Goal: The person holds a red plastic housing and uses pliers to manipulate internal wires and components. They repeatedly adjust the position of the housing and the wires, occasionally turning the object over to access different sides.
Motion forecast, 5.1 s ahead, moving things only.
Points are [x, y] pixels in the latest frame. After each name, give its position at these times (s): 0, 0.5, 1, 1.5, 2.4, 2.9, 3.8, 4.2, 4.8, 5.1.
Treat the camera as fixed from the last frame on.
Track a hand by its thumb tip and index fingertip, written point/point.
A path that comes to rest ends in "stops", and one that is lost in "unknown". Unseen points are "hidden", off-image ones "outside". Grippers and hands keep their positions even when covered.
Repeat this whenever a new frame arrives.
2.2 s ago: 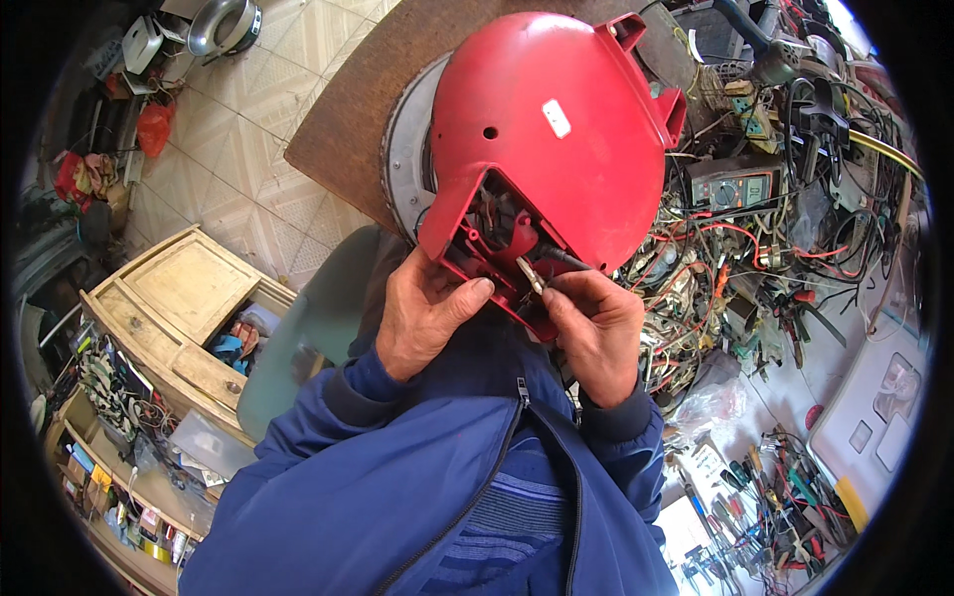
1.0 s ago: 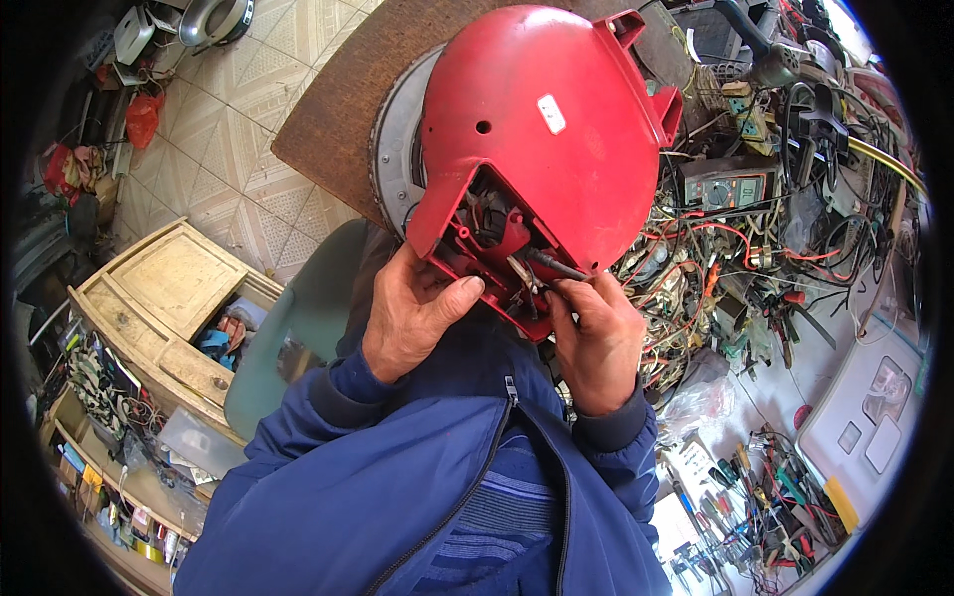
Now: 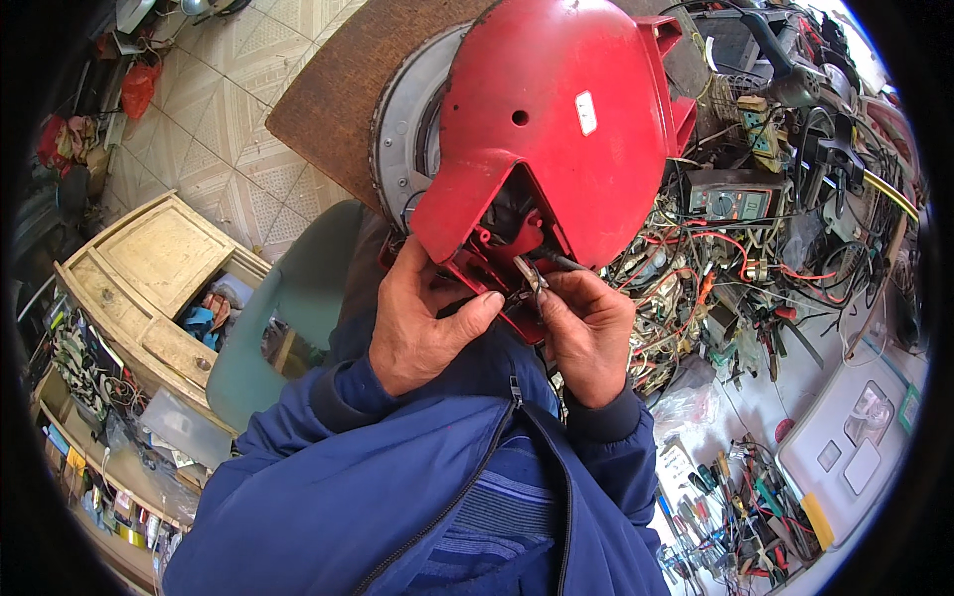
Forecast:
left hand: [498, 299]/[467, 218] [496, 298]/[466, 219] [493, 297]/[464, 219] [492, 297]/[462, 222] [470, 337]/[454, 228] [478, 341]/[445, 229] [475, 335]/[443, 226] [477, 333]/[438, 229] [486, 331]/[445, 228] [486, 323]/[448, 227]
right hand: [538, 294]/[535, 288] [538, 296]/[535, 291] [537, 297]/[532, 290] [527, 304]/[520, 302] [511, 304]/[518, 304] [519, 309]/[519, 305] [553, 305]/[540, 290] [527, 307]/[535, 299] [526, 302]/[531, 299] [524, 298]/[528, 296]

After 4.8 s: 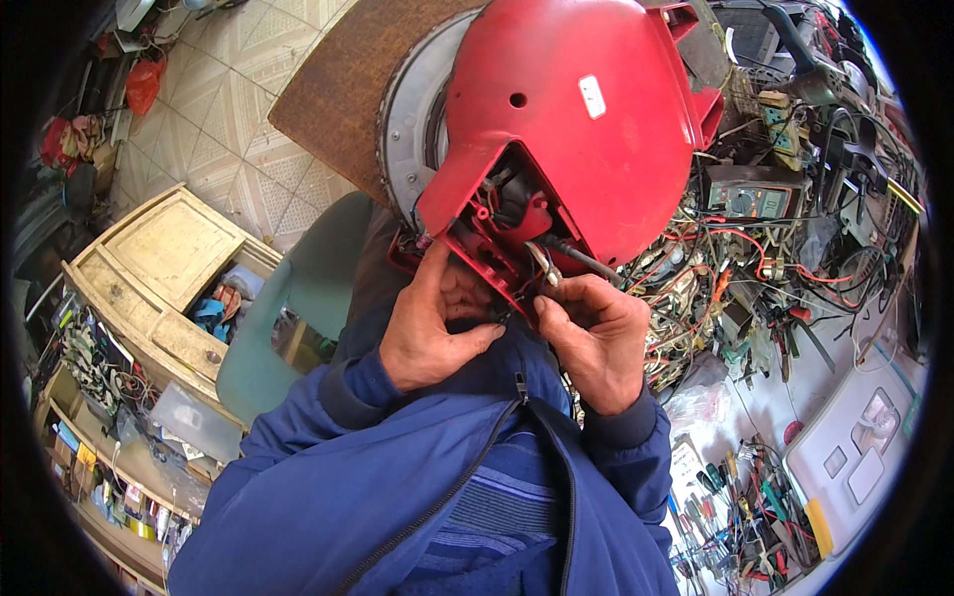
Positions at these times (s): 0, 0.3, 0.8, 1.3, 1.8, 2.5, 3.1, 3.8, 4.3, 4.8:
left hand: [499, 331]/[457, 224] [499, 323]/[460, 223] [510, 319]/[478, 237] [514, 314]/[486, 243] [515, 315]/[488, 242] [521, 312]/[483, 239] [523, 311]/[490, 242] [526, 315]/[493, 241] [525, 311]/[503, 250] [528, 307]/[508, 249]
right hand: [541, 303]/[546, 300] [539, 299]/[543, 297] [543, 297]/[549, 292] [550, 289]/[548, 293] [553, 289]/[555, 297] [552, 294]/[560, 302] [544, 290]/[558, 302] [559, 288]/[567, 300] stops

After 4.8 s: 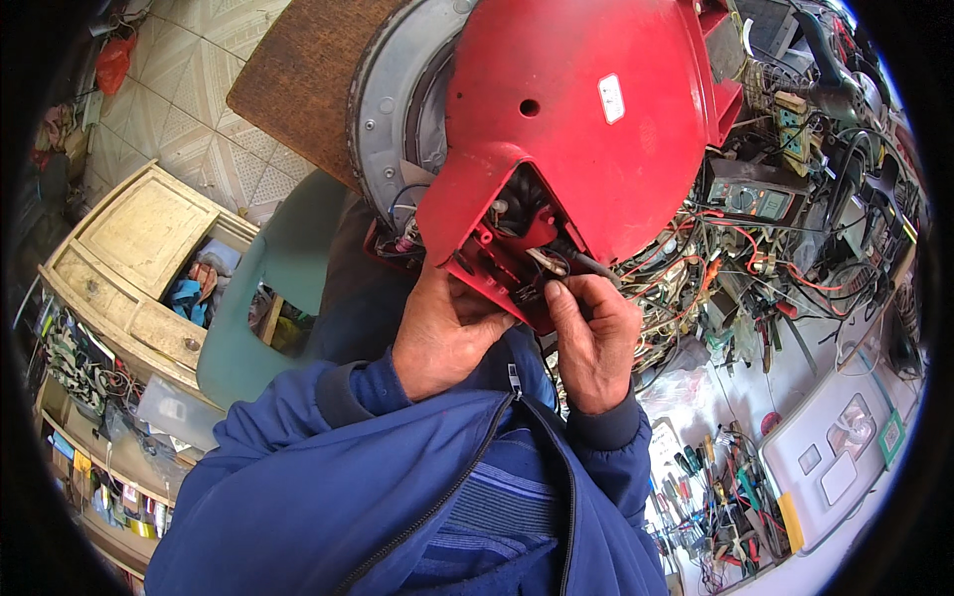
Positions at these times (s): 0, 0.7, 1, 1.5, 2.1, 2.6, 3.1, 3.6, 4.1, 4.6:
red plastic appliance housing: [569, 139] [569, 140] [569, 139] [568, 138] [577, 128] [619, 143] [622, 148] [619, 150] [615, 143] [594, 134]
white sleeved wire bundle: [547, 262] [547, 263] [547, 263] [545, 263] [550, 264] [550, 264] [554, 274] [558, 284] [557, 283] [539, 361]
left hand: [517, 310]/[496, 245] [517, 312]/[494, 245] [516, 312]/[494, 245] [516, 314]/[492, 241] [500, 309]/[483, 233] [486, 303]/[514, 285] [527, 263]/[544, 252] [493, 303]/[524, 279] [479, 301]/[522, 283] [520, 93]/outside
right hand: [552, 289]/[558, 296] [550, 287]/[555, 295] [547, 290]/[556, 297] [542, 291]/[550, 296] [588, 298]/[587, 294] [547, 299]/[567, 293] [536, 297]/[553, 286] [529, 290]/[547, 261] [523, 279]/[534, 261] [576, 277]/[567, 278]

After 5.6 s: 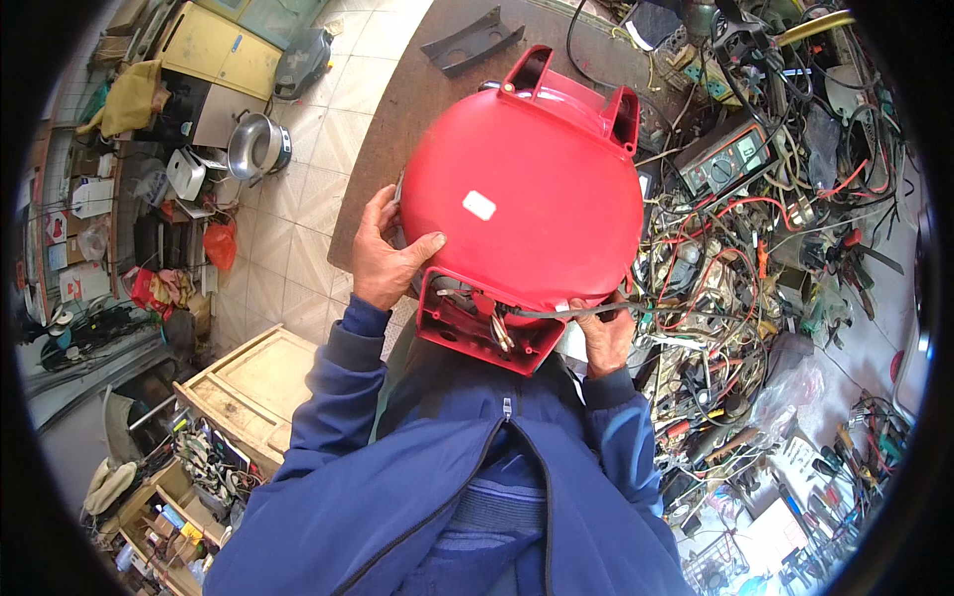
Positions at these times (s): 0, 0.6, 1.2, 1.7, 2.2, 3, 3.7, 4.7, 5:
red plastic appliance housing: [520, 204] [515, 209] [505, 217] [503, 213] [497, 220] [496, 226] [498, 224] stops
left hand: [442, 237]/[394, 188] [431, 238]/[392, 195] [418, 256]/[382, 217] [426, 216]/[381, 184] [416, 245]/[367, 197] [422, 250]/[379, 212] [424, 239]/[386, 202] [429, 222]/[392, 189] [427, 201]/[395, 170]
right hand: [570, 304]/[594, 276] [563, 310]/[592, 280] [558, 321]/[597, 283] [565, 310]/[597, 280] [555, 337]/[591, 301] [569, 321]/[602, 285] [572, 321]/[597, 309] [483, 359]/[502, 364] [567, 335]/[572, 336]

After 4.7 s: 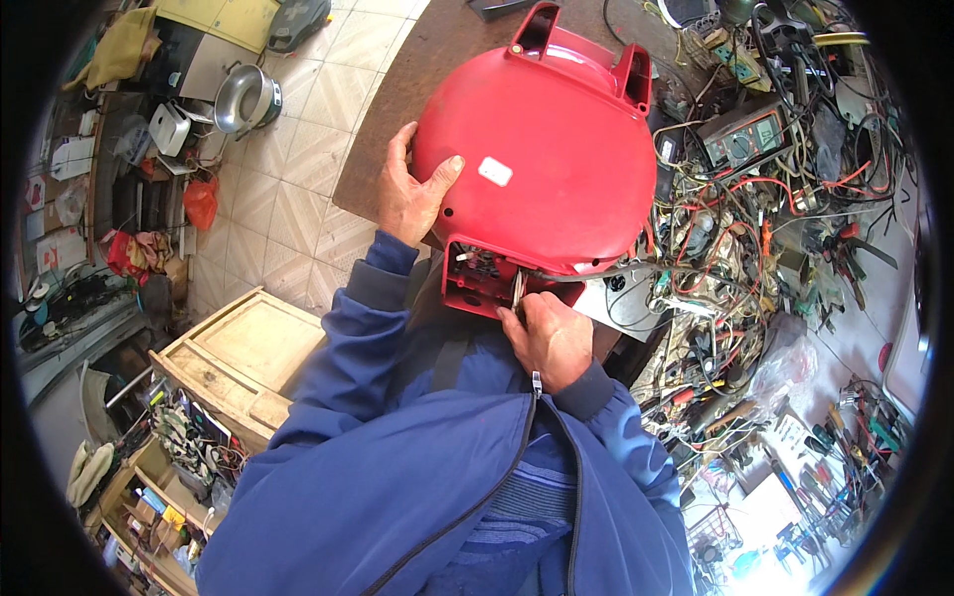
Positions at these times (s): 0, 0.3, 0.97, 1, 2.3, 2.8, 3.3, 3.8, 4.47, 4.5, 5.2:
left hand: [461, 159]/[417, 125] [459, 137]/[420, 106] [453, 113]/[429, 92] [451, 113]/[428, 93] [495, 327]/[510, 317] [503, 327]/[514, 315] [503, 325]/[510, 317] [500, 324]/[509, 317] [502, 320]/[509, 316] [502, 322]/[509, 317] [505, 295]/[500, 274]
right hand: [509, 311]/[530, 317] [594, 290]/[595, 293] [578, 288]/[560, 296] [574, 294]/[558, 299] [501, 331]/[495, 316] [507, 332]/[500, 321] [512, 330]/[534, 321] [523, 329]/[546, 317] [528, 329]/[543, 317] [530, 331]/[545, 320] [519, 313]/[529, 303]

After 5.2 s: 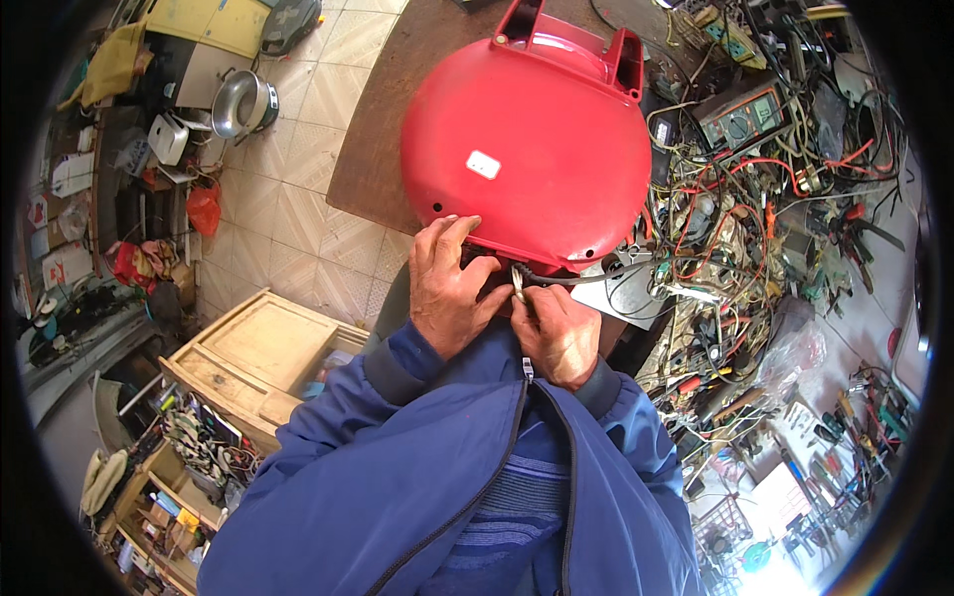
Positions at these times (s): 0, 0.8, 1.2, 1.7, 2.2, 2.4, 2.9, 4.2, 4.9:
black power cord: [578, 279] [578, 279] [578, 279] [528, 272] [535, 303] [556, 300] [556, 298] [565, 286] [581, 316]
left hand: [499, 286]/[492, 266] [502, 284]/[486, 280] [493, 294]/[491, 287] [488, 299]/[486, 294] [494, 294]/[485, 291] [481, 291]/[476, 283] [452, 263]/[433, 252] [446, 257]/[430, 245] [449, 256]/[430, 244]
right hand: [514, 304]/[523, 294] [499, 317]/[505, 305] [520, 304]/[524, 284] [535, 287]/[543, 282] [533, 320]/[553, 325] [554, 322]/[563, 307] [544, 312]/[557, 280] [584, 304]/[581, 290] [573, 331]/[582, 324]

